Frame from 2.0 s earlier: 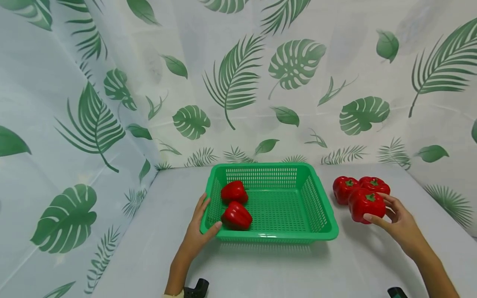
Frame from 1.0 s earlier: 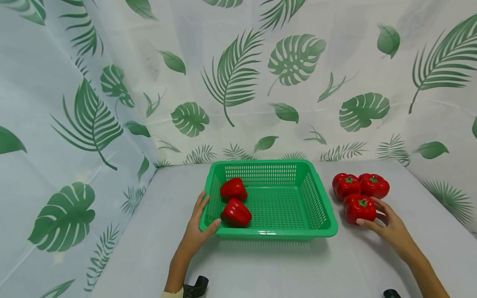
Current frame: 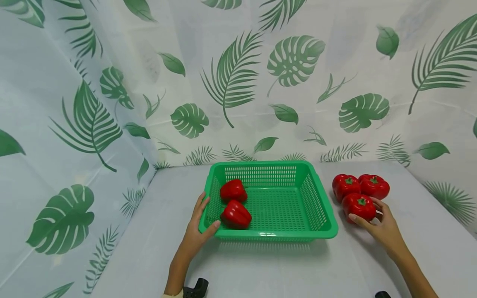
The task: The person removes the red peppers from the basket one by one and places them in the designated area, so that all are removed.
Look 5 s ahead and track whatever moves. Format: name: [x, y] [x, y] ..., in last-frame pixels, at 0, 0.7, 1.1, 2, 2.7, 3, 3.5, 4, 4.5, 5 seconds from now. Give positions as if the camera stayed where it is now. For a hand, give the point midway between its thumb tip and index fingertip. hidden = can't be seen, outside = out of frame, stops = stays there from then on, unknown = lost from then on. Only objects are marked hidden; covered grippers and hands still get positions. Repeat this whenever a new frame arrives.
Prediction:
right hand: [370, 206] [370, 205] [371, 206] [393, 194] [335, 154] [298, 147] [264, 165] [250, 180] [247, 183] [245, 186]

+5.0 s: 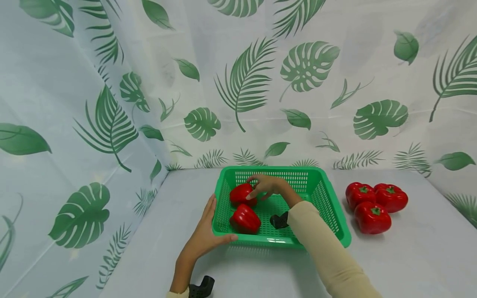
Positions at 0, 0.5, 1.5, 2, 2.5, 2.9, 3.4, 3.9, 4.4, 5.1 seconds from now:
red bell pepper: [243, 195] [243, 195] [250, 187] [261, 175] [265, 172] [269, 167] [283, 163] [305, 162] [354, 163] [418, 191]
right hand: [255, 190] [254, 191] [260, 182] [268, 171] [271, 166] [276, 162] [290, 159] [312, 158] [363, 159] [426, 187]

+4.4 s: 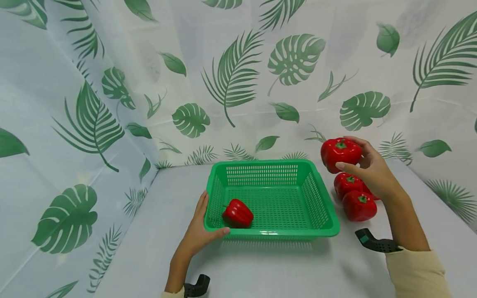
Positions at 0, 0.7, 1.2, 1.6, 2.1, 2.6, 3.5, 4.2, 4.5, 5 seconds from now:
red bell pepper: [359, 205] [359, 205] [359, 205] [359, 205] [359, 205] [359, 205] [359, 205] [359, 205] [356, 215] [354, 215]
red bell pepper: [341, 154] [400, 179] [399, 201] [388, 204] [375, 206] [374, 207] [388, 205] stops
right hand: [349, 151] [407, 175] [410, 196] unknown

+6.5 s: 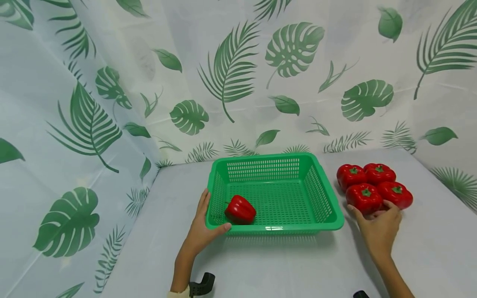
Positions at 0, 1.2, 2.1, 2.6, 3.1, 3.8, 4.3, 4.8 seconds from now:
red bell pepper: [241, 209] [241, 209] [241, 209] [241, 209] [241, 209] [239, 210] [238, 209] [241, 194]
right hand: [376, 204] [378, 180] [281, 168] [259, 179] [247, 196] [241, 204] [241, 204] [247, 189]

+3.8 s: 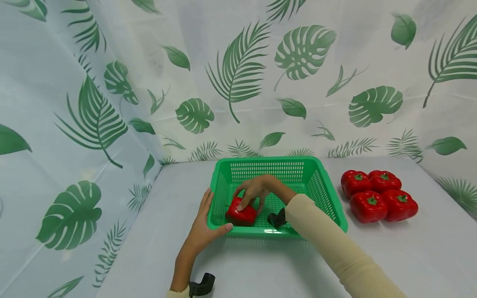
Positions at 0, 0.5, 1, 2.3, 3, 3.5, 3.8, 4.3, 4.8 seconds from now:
red bell pepper: [241, 211] [241, 210] [244, 195] [321, 172] [387, 202] [402, 230] [392, 233] [387, 231] [386, 231]
right hand: [243, 205] [244, 205] [250, 190] [334, 168] [396, 200] [413, 226] [405, 233] [399, 232] [397, 229]

